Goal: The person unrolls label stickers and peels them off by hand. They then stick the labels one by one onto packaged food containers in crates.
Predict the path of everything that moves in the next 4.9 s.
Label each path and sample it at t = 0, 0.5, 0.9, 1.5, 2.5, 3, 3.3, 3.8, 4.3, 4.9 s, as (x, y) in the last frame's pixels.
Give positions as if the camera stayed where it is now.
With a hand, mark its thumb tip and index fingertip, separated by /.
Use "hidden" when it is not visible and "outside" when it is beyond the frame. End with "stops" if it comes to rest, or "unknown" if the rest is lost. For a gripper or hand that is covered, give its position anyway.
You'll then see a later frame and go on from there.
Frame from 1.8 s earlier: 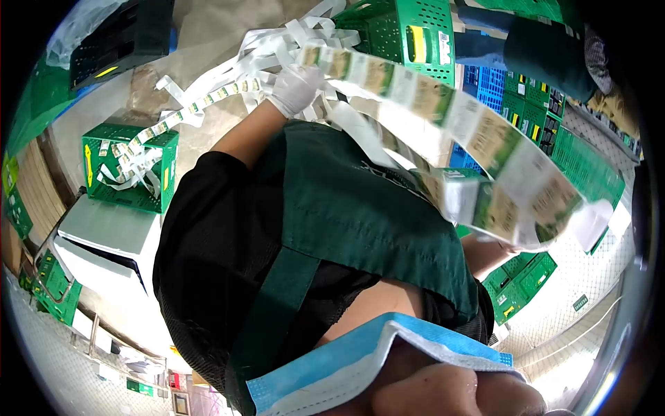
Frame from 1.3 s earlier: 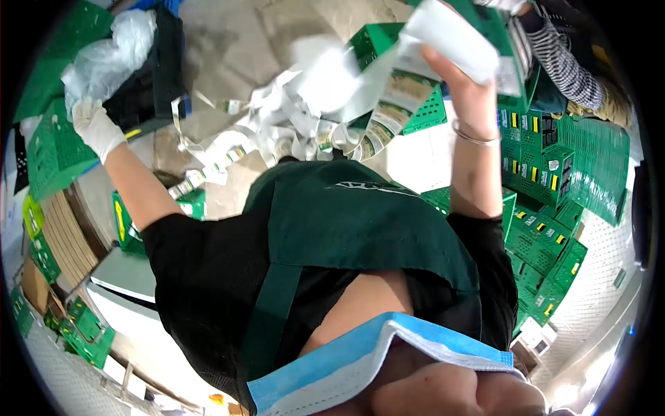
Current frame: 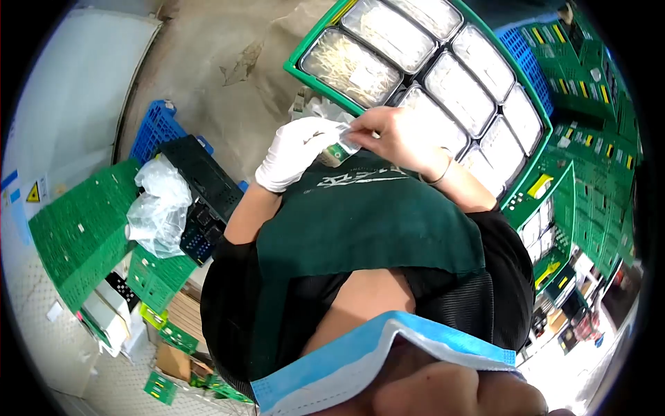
long strip of label stickers: (332, 149) (236, 93) (227, 84) outside outside (356, 129) (408, 174) (353, 150) (294, 197) (279, 163)
green crate of packaged sprouts: (426, 88) (426, 88) (426, 88) (448, 87) (433, 27) (430, 80) (424, 83) (427, 90) stops
green and white label: hidden (392, 68) (362, 65) (526, 134) stops
left hand: (333, 136)/(338, 127) (227, 95)/(232, 87) (222, 80)/(231, 69) outside unknown
right hand: (353, 142)/(359, 132) (375, 70)/(377, 71) (335, 64)/(347, 69) (419, 146)/(402, 148) (544, 139)/(537, 125) (520, 20)/(544, 43) (472, 30)/(490, 44) (465, 92)/(474, 81) (306, 200)/(305, 183) (363, 83)/(374, 66)

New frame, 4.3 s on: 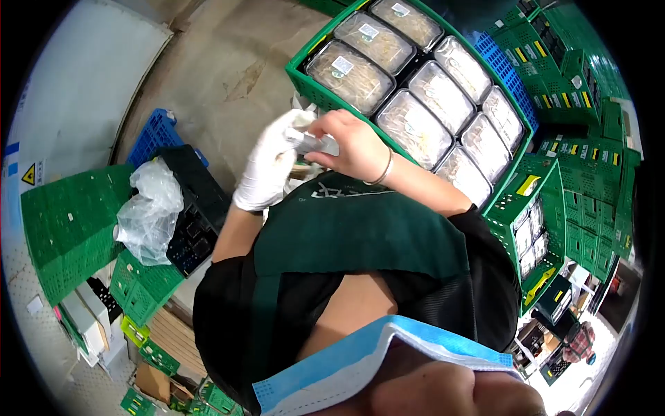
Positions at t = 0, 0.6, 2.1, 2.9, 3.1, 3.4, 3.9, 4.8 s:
long strip of label stickers: (308, 148) (288, 138) (363, 103) (393, 109) (424, 109) (391, 107) (413, 148) (375, 161)
green and white label: hidden hidden (371, 88) (421, 26) (421, 26) (421, 26) hidden hidden
green and white label: hidden hidden hidden hidden (468, 84) (478, 75) (489, 80) hidden
green and white label: hidden hidden hidden hidden hidden hidden (417, 145) (452, 110)
left hand: (295, 146)/(295, 115) (279, 145)/(279, 140) (359, 99)/(359, 93) (394, 103)/(394, 96) (408, 112)/(404, 110) (380, 106)/(380, 101) (409, 135)/(408, 131) (358, 159)/(356, 150)
right hand: (319, 153)/(321, 131) (365, 79)/(374, 65) (388, 74)/(393, 72) (410, 110)/(410, 98) (478, 82)/(481, 77) (470, 78)/(480, 71) (439, 130)/(441, 127) (447, 139)/(452, 132)

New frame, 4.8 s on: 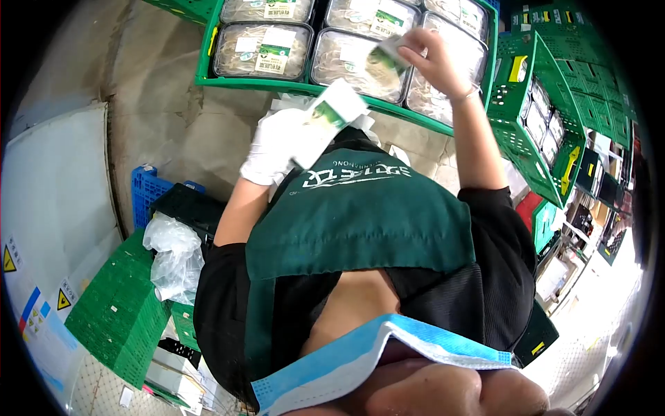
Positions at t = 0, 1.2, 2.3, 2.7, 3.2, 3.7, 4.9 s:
long strip of label stickers: (326, 122) (449, 134) (396, 120) (209, 110) (209, 58) (226, 53) (240, 93)
green and white label: (387, 60) (377, 72) (377, 72) (377, 72) hidden hidden hidden
green and white label: hidden hidden hidden (281, 10) (264, 4) (264, 4) hidden
left hand: (307, 130)/(301, 122) (429, 135)/(426, 118) (382, 117)/(374, 113) (209, 120)/(207, 113) (207, 61)/(210, 52) (220, 46)/(221, 48) (233, 93)/(235, 82)
right hand: (393, 58)/(396, 46) (481, 121)/(483, 100) (413, 111)/(408, 99) (283, 8)/outside (218, 44)/(216, 37) (229, 42)/(230, 35) (246, 87)/(244, 74)

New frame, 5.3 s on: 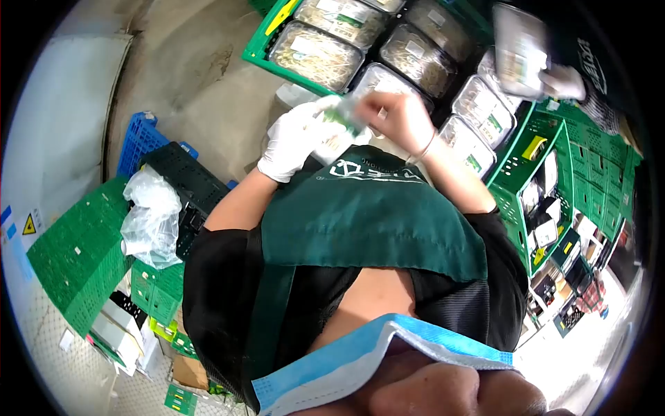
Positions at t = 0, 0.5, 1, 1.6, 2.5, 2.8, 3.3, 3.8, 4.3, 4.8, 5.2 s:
long strip of label stickers: (336, 135) (276, 123) (352, 114) (365, 123) (363, 97) (384, 86) (405, 113) (428, 135) (434, 151) (416, 147) (434, 178)
green and white label: (345, 116) (326, 59) stops
green and white label: hidden hidden hidden (379, 107) (431, 71) stops
green and white label: hidden hidden hidden hidden (372, 93) (455, 40) hidden hidden hidden hidden hidden
green and white label: hidden hidden hidden hidden hidden hidden (430, 101) (501, 90) (521, 106) hidden hidden
green and white label: hidden hidden hidden hidden hidden hidden hidden hidden (450, 149) (483, 116) (493, 129)
left hand: (330, 128)/(332, 110) (278, 114)/(286, 96) (345, 115)/(345, 110) (351, 121)/(349, 113) (362, 91)/(364, 83) (372, 107)/(367, 87) (389, 119)/(385, 114) (424, 138)/(420, 134) (432, 146)/(430, 142) (401, 149)/(400, 145) (435, 175)/(435, 168)
right hand: (359, 105)/(365, 100) (334, 65)/(343, 51) (431, 100)/(435, 97) (411, 95)/(414, 87) (382, 96)/(384, 87) (461, 39)/(468, 34) (431, 109)/(429, 96) (501, 92)/(504, 87) (451, 153)/(453, 142) (486, 116)/(497, 100) (445, 184)/(449, 173)

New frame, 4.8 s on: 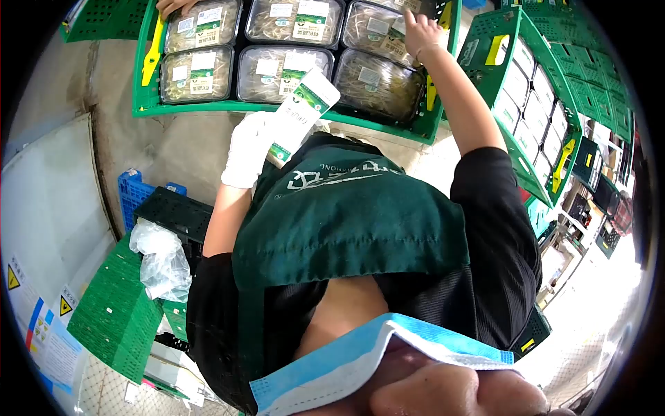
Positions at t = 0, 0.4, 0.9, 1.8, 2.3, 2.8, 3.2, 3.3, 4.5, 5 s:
long strip of label stickers: (300, 112) (322, 140) (277, 134) (144, 153) (148, 112) (140, 101) (143, 95) (142, 90) (166, 100) (203, 108)
green and white label: hidden (333, 132) (394, 92) hidden hidden hidden hidden hidden hidden hidden
green and white label: hidden hidden hidden hidden (160, 87) (224, 25) stops
green and white label: hidden hidden hidden hidden hidden hidden (149, 68) outside hidden hidden
left hand: (278, 124)/(281, 120) (324, 135)/(321, 127) (260, 149)/(262, 143) (137, 166)/(138, 159) (144, 113)/(144, 111) (133, 115)/(135, 105) (139, 102)/(139, 100) (135, 107)/(136, 102) (152, 122)/(155, 116) (197, 115)/(203, 102)
right hand: (405, 35)/(409, 10) (340, 141)/(338, 125) (407, 84)/(412, 71) (209, 67)/(215, 50) (155, 63)/(162, 57) (148, 67)/(155, 53) (153, 48)/(156, 40) outside outside (225, 70)/(221, 63)

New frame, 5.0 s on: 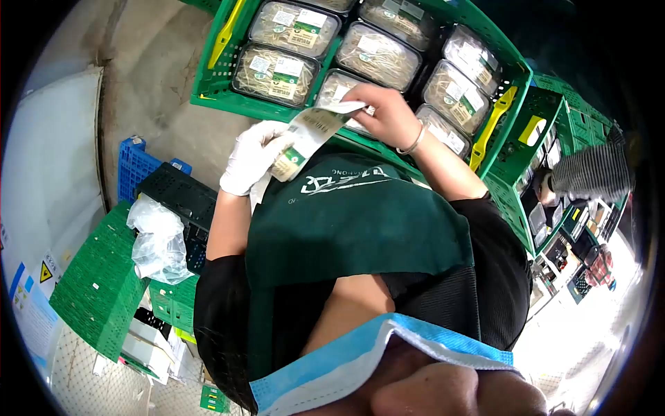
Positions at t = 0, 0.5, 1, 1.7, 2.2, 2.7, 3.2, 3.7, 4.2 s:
long strip of label stickers: (303, 137) (311, 145) (307, 164) (279, 135) (367, 149) (361, 177) (331, 169) (300, 140) (380, 148)
green and white label: (324, 120) (393, 69) (384, 67) (384, 67) hidden hidden hidden hidden hidden
green and white label: hidden hidden (317, 150) (362, 106) (365, 107) stops
green and white label: hidden hidden hidden hidden (383, 168) (439, 146) (428, 138) (434, 141) (434, 141)
left hand: (290, 138)/(294, 124) (299, 157)/(300, 146) (294, 164)/(298, 145) (264, 144)/(271, 136) (361, 143)/(335, 103) (361, 174)/(360, 159) (324, 164)/(327, 156) (298, 124)/(306, 105) (369, 139)/(373, 128)
right hand: (347, 114)/(342, 103) (402, 60)/(403, 52) (332, 155)/(331, 140) (374, 104)/(378, 78) (392, 164)/(392, 156) (444, 147)/(446, 140) (429, 143)/(433, 130) (406, 27)/(416, 20) (472, 103)/(475, 89)

